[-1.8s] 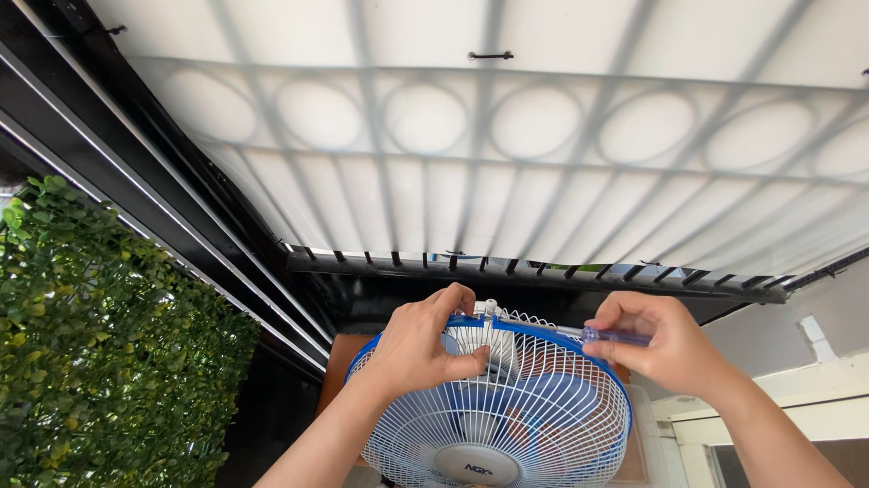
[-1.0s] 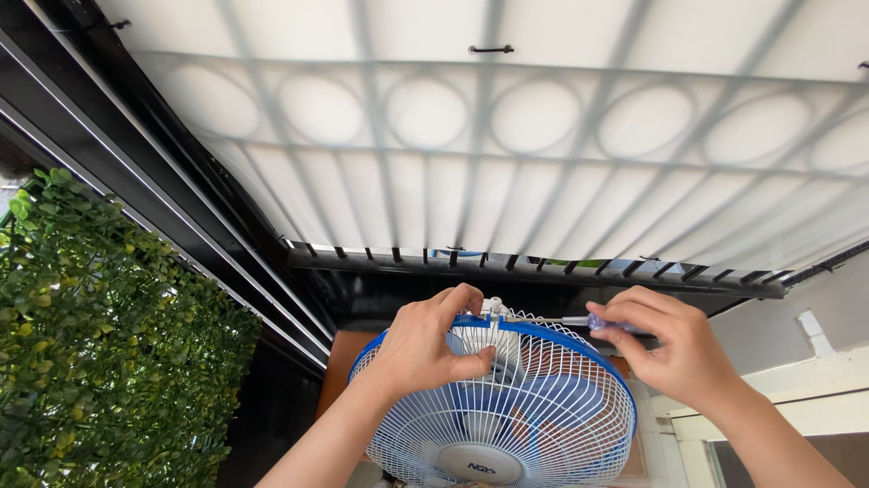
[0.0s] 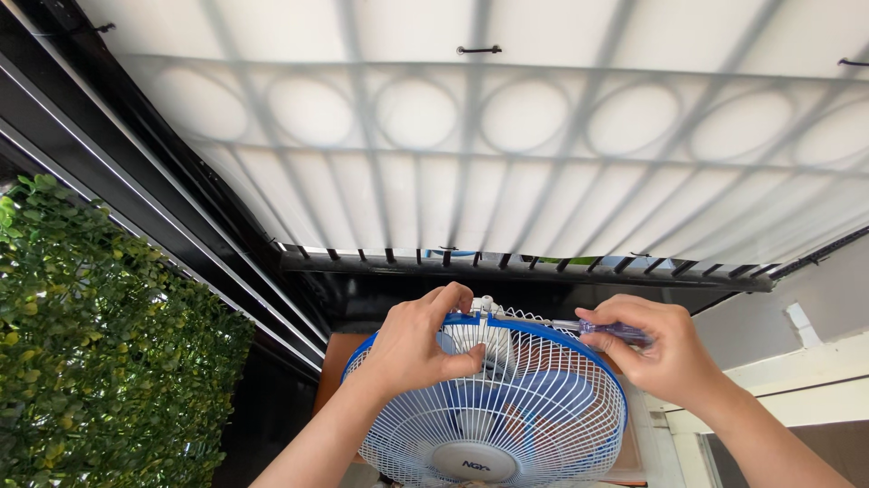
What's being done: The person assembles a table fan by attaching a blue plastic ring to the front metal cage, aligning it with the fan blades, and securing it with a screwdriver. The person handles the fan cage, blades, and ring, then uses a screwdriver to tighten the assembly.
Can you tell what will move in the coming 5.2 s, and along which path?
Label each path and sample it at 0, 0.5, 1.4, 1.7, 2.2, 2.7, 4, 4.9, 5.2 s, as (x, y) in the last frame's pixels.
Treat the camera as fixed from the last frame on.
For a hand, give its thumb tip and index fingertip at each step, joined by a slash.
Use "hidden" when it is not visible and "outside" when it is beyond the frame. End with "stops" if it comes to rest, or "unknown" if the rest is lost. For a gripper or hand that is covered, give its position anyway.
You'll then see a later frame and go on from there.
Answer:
right hand: (590, 339)/(591, 324) (577, 358)/(572, 331) (581, 329)/(594, 343) (582, 340)/(570, 318) (584, 327)/(588, 327) (577, 337)/(579, 324) (589, 330)/(585, 311) (580, 335)/(583, 312) (586, 320)/(587, 299)

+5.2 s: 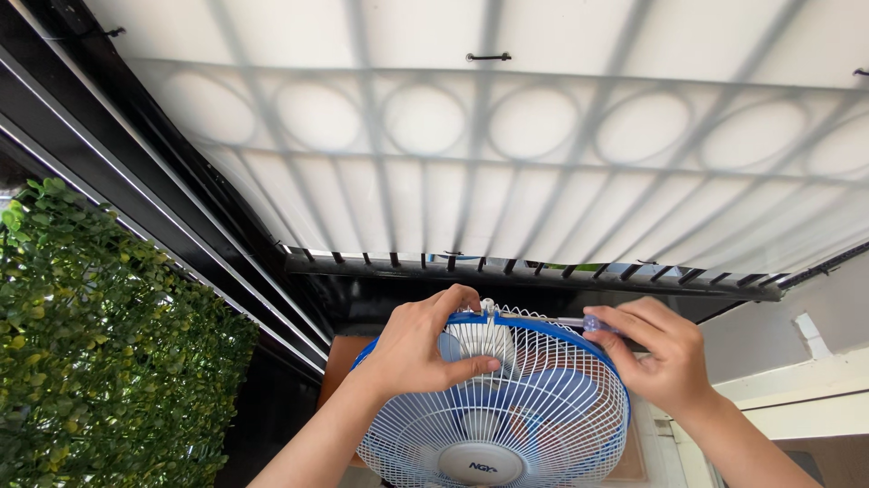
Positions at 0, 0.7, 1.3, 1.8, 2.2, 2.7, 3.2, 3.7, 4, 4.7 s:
left hand: (496, 369)/(474, 309) (493, 369)/(470, 307) (491, 372)/(470, 307) (496, 372)/(474, 308) (495, 373)/(473, 309) (496, 370)/(474, 309) (495, 370)/(475, 307) (500, 373)/(480, 308) (503, 374)/(480, 310) (488, 324)/(482, 315)
right hand: (594, 330)/(595, 308) (596, 330)/(597, 311) (592, 314)/(589, 329) (604, 320)/(597, 308) (598, 326)/(598, 320) (594, 329)/(591, 320) (599, 335)/(597, 317) (590, 321)/(591, 348) (597, 344)/(605, 325) (601, 329)/(607, 311)

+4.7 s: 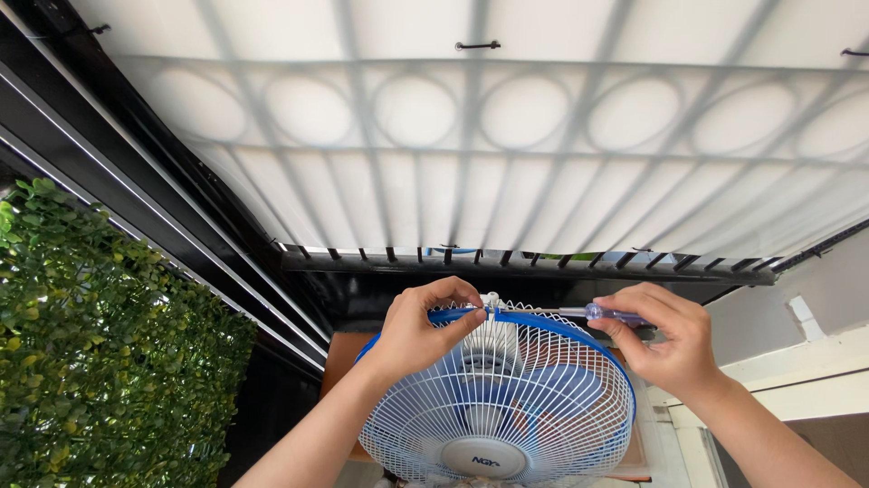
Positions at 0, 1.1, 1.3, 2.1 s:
right hand: (596, 319)/(602, 302) (597, 338)/(600, 324) (602, 324)/(604, 305) (586, 312)/(602, 339)

